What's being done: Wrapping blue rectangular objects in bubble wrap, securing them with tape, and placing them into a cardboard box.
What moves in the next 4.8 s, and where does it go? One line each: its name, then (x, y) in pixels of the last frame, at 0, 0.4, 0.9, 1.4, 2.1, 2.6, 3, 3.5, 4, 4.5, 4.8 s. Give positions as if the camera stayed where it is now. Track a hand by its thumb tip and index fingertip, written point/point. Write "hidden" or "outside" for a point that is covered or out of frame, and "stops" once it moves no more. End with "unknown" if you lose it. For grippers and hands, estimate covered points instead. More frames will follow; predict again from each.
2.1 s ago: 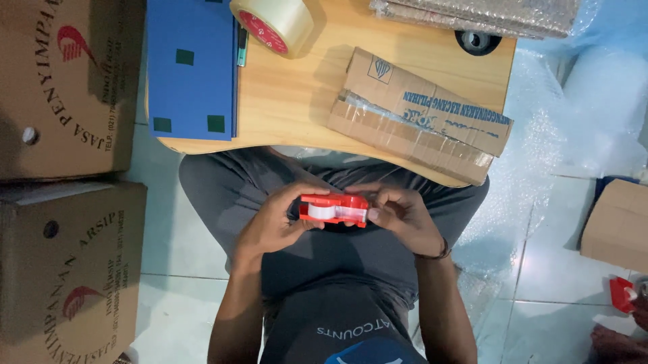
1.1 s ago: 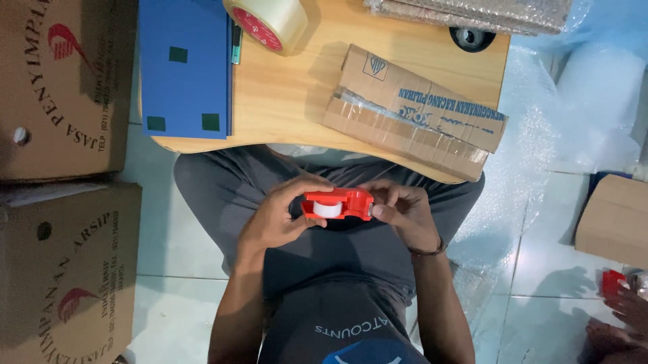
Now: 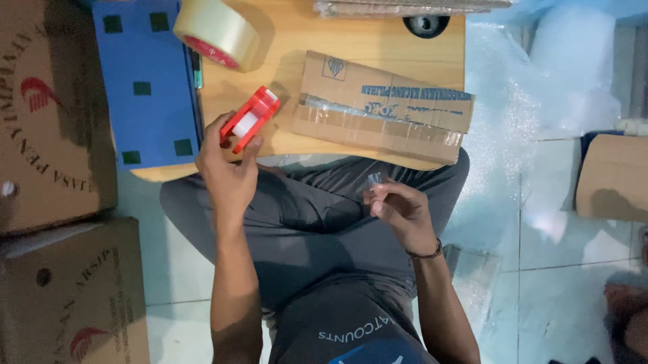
small strip of clear tape: (376, 181) (372, 183) (388, 190) (434, 170) (456, 140) (497, 133) (477, 140) (459, 134) (445, 131) (438, 130) (434, 124)
folded cardboard package with blue print: (383, 108) (383, 108) (383, 108) (383, 108) (383, 108) (383, 108) (383, 108) (378, 113) (377, 114) (371, 115) (366, 115)
left hand: (261, 133)/(232, 113) (282, 137)/(214, 111) (396, 179)/(396, 184) (472, 145)/(460, 155) (477, 119)/(473, 123) (507, 120)/(492, 130) (475, 144)/(477, 131) (452, 140)/(462, 126) (453, 118)/(453, 116) (444, 121)/(435, 88) (431, 101)/(428, 89)
right hand: (374, 206)/(372, 190) (368, 212)/(369, 192) (381, 209)/(379, 187) (418, 178)/(423, 165) (444, 151)/(442, 160) (469, 184)/(465, 193) (452, 161)/(465, 122) (437, 149)/(453, 126) (430, 149)/(449, 127) (429, 150)/(434, 144) (426, 151)/(436, 131)

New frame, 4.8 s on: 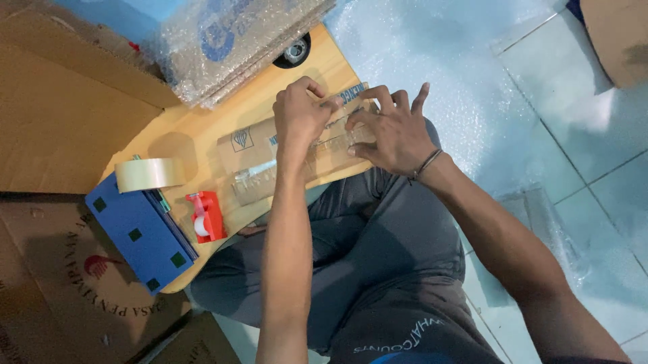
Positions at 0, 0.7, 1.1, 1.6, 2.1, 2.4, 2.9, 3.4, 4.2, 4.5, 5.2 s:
small strip of clear tape: (347, 123) (338, 118) (338, 118) (333, 117) (334, 116) (335, 115) (334, 118) (336, 121) hidden hidden hidden
folded cardboard package with blue print: (301, 144) (296, 146) (295, 146) (293, 148) (293, 149) (294, 150) (292, 149) (291, 150) (268, 171) (283, 162) (276, 164)
left hand: (332, 106)/(322, 99) (331, 108)/(321, 102) (330, 106)/(320, 100) (323, 99)/(317, 101) (324, 97)/(317, 100) (325, 97)/(318, 101) (324, 94)/(317, 99) (324, 95)/(317, 100) (270, 146)/(255, 129) (284, 167)/(255, 146) (268, 195)/(259, 190)
right hand: (353, 151)/(354, 127) (351, 153)/(349, 133) (346, 153)/(348, 114) (346, 156)/(343, 130) (345, 161)/(340, 112) (344, 161)/(339, 96) (348, 160)/(342, 139) (348, 167)/(348, 156) (392, 161)/(398, 138) (325, 158)/(327, 124) (414, 112)/(414, 107)

